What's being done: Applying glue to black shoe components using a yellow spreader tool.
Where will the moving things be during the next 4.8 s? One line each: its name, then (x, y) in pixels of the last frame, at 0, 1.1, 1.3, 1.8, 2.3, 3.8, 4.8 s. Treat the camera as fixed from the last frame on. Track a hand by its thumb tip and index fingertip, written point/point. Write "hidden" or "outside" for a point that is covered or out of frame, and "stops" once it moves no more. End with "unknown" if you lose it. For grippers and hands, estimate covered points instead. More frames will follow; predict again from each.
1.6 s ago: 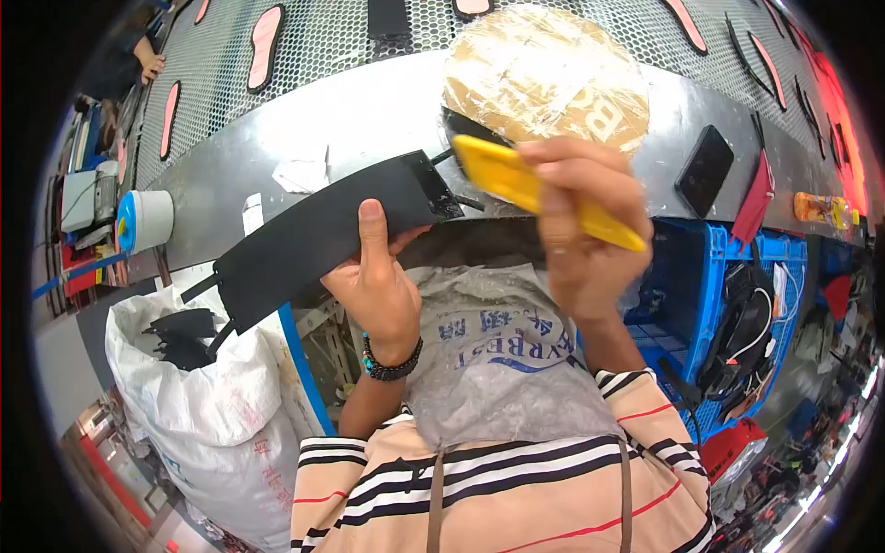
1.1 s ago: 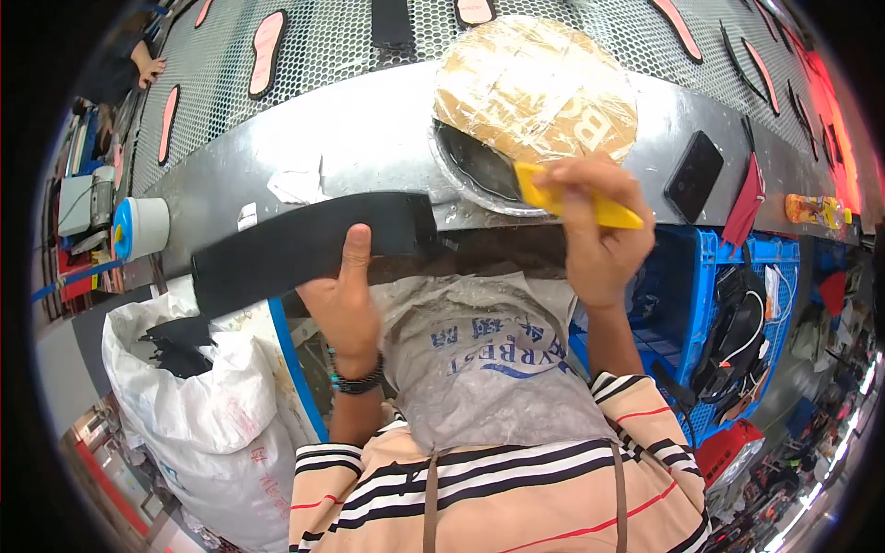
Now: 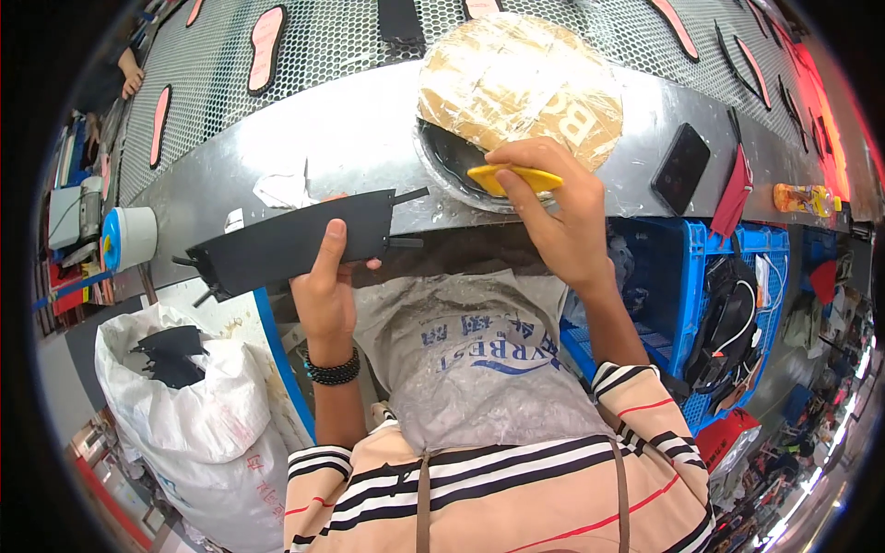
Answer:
yellow glue spreader: (514, 178) (476, 252) (485, 231) (539, 217) (509, 204) (595, 202) (683, 231)
black shoe strap: (295, 242) (317, 243) (311, 242) (315, 252) (314, 263) (228, 96) (228, 96)
left hand: (331, 219)/(341, 203) (375, 208)/(377, 190) (376, 206)/(378, 187) (368, 202)/(368, 182) (360, 221)/(363, 192) (132, 373)/(129, 379) (158, 384)/(144, 401)
right hand: (503, 176)/(499, 161) (462, 261)/(456, 238) (472, 240)/(469, 222) (516, 207)/(531, 187) (492, 199)/(495, 178) (619, 183)/(613, 165) (745, 262)/(737, 214)

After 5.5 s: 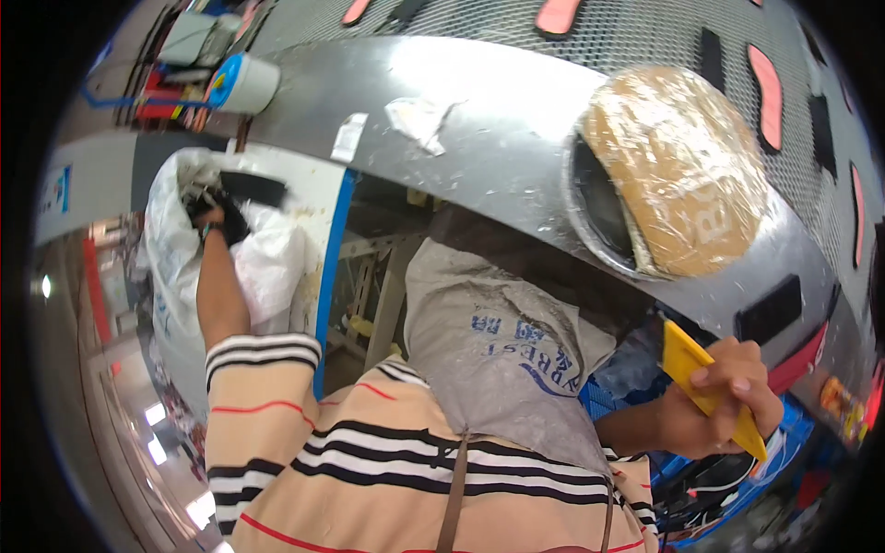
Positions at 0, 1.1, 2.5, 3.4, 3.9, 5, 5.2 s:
yellow glue spreader: (708, 387) (699, 370) (632, 243) (616, 242) (594, 289) (605, 267) (667, 282)
black shoe strap: hidden hidden (387, 209) (404, 219) (414, 212) (408, 227) (416, 217)
bundle of black shoe straps: (238, 200) (286, 153) (278, 172) stops
left hand: (213, 194)/(196, 200) (289, 144)/(274, 116) (399, 214)/(437, 218) (468, 205)/(464, 173) (482, 196)/(480, 171) (466, 208)/(457, 173) (471, 203)/(464, 171)
right hand: (723, 394)/(742, 380) (707, 372)/(721, 352) (616, 235)/(628, 226) (611, 229)/(616, 216) (560, 301)/(576, 271) (582, 256)/(589, 244) (642, 260)/(667, 247)

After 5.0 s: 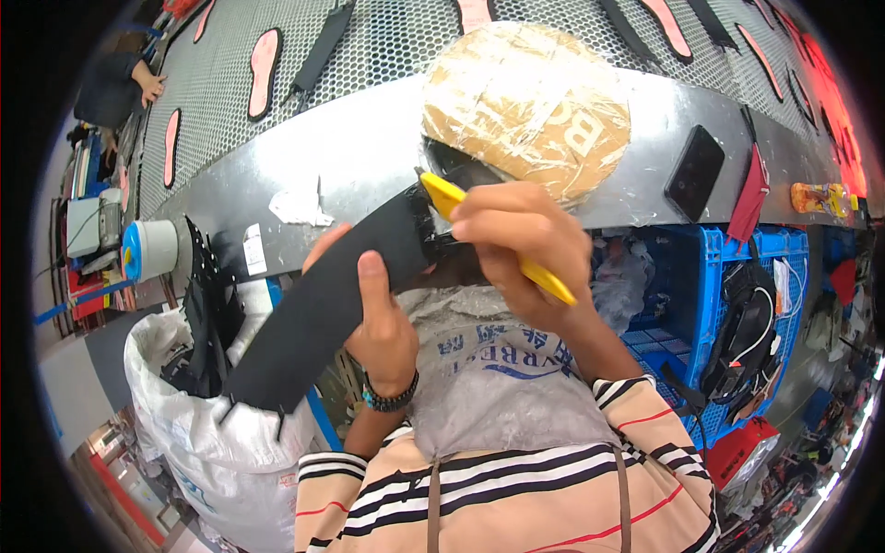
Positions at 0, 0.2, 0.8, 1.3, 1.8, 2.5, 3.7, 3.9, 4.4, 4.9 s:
yellow glue spreader: (495, 236) (563, 214) (524, 298) (537, 298) (514, 195) (523, 191) (523, 229) (489, 200) (556, 238) (557, 225)
black shoe strap: (326, 297) (330, 286) (413, 283) (381, 250) (317, 287) (341, 264) (335, 271) (328, 270) (245, 86) (245, 86)
left hand: (362, 256)/(343, 230) (366, 249)/(349, 225) (344, 281)/(344, 255) (407, 359)/(399, 293) (352, 260)/(383, 249) (375, 247)/(388, 238) (365, 245)/(376, 229) (367, 253)/(371, 231) (196, 163)/(215, 146) (219, 293)/(207, 287)
right hand: (473, 239)/(464, 225) (532, 209)/(541, 185) (476, 314)/(462, 283) (499, 267)/(497, 250) (502, 202)/(502, 178) (510, 181)/(506, 171) (494, 219)/(491, 208) (471, 187)/(461, 175) (549, 221)/(540, 215) (552, 209)/(543, 203)

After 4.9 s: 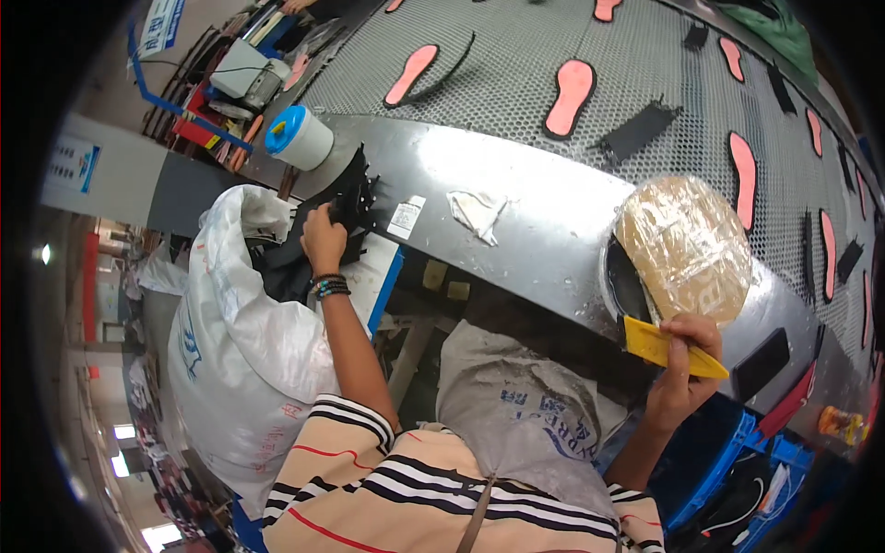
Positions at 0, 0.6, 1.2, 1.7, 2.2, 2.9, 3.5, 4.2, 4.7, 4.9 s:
yellow glue spreader: (672, 348) (657, 313) (647, 313) (661, 312) (632, 335) (669, 355) (681, 344) (637, 375) (659, 364) (657, 316)
black shoe strap: hidden (498, 357) (504, 365) (513, 379) (488, 301) (484, 286) (500, 290) (587, 311) (482, 268) (467, 279)
left hand: (336, 219)/(328, 205) (466, 295)/(516, 251) (474, 304)/(537, 277) (527, 390)/(544, 378) (525, 308)/(535, 276) (530, 283)/(535, 251) (535, 291)/(539, 255) (534, 297)/(553, 277) (523, 276)/(545, 263) (517, 281)/(530, 279)
right hand: (674, 336)/(673, 329) (651, 304)/(660, 294) (638, 306)/(648, 297) (653, 304)/(660, 296) (618, 331)/(630, 320) (629, 364)/(641, 352) (652, 322)/(664, 314) (598, 350)/(616, 330) (644, 353)/(651, 326) (651, 311)/(658, 300)

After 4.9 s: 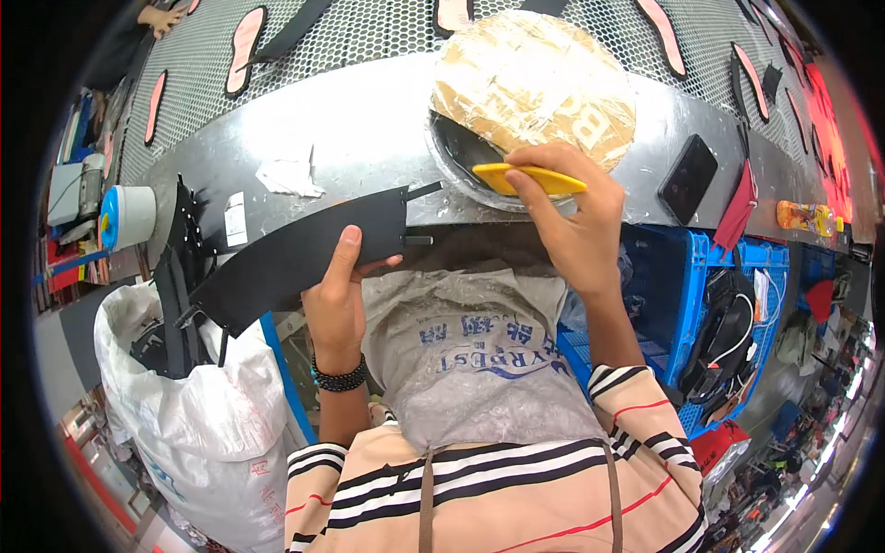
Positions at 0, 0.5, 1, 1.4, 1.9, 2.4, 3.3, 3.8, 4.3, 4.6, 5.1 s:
yellow glue spreader: (528, 178) (532, 175) (481, 244) (483, 274) (548, 231) (526, 197) (574, 213) (576, 204) (583, 183) (583, 182) (526, 177)
black shoe strap: (297, 256) (320, 249) (329, 250) (322, 237) (311, 255) (310, 253) (250, 53) stops
black shoe strap: hidden hidden hidden hidden hidden hidden hidden hidden (138, 249) (386, 291) (309, 279)
left hand: (347, 226)/(362, 214) (365, 219)/(371, 210) (382, 217)/(386, 199) (379, 208)/(385, 199) (368, 212)/(373, 196) (373, 219)/(380, 193) (174, 142)/(185, 129) (180, 310)/(174, 310) (142, 300)/(143, 283) (325, 292)/(409, 258) (372, 275)/(384, 259)
right hand: (518, 175)/(519, 159) (521, 164)/(524, 155) (466, 254)/(462, 237) (493, 286)/(476, 273) (513, 222)/(516, 209) (509, 186)/(503, 168) (570, 194)/(573, 183) (576, 184)/(575, 170) (569, 173)/(572, 139) (565, 173)/(569, 143) (504, 177)/(511, 164)

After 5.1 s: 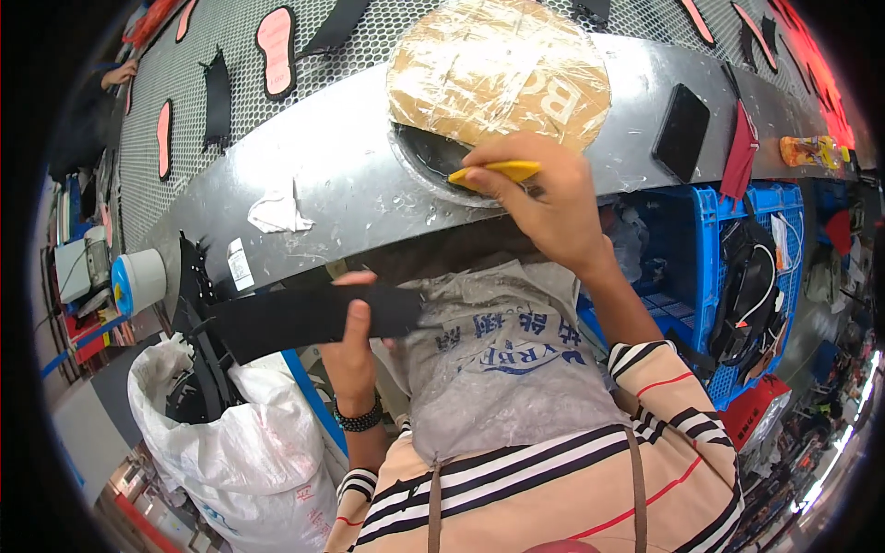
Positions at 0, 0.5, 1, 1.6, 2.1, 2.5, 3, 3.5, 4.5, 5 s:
yellow glue spreader: (494, 173) (483, 162) (481, 172) (492, 216) (466, 274) (523, 201) (505, 237) (524, 224) (479, 178) (482, 173)
black shoe strap: (311, 317) (297, 289) (311, 287) (319, 290) (313, 291) (316, 293) (325, 313) (414, 268) (319, 254) (321, 261)
left hand: (369, 300)/(379, 281) (337, 273)/(330, 230) (353, 262)/(341, 223) (365, 256)/(352, 217) (355, 257)/(346, 220) (350, 259)/(341, 218) (366, 280)/(355, 234) (367, 303)/(360, 270) (366, 256)/(359, 239) (360, 251)/(359, 238)
right hand: (472, 179)/(475, 164) (463, 170)/(467, 155) (469, 157)/(467, 150) (451, 234)/(446, 215) (455, 275)/(448, 262) (514, 177)/(509, 165) (506, 202)/(498, 193) (468, 239)/(470, 209) (478, 176)/(469, 161) (463, 174)/(460, 161)

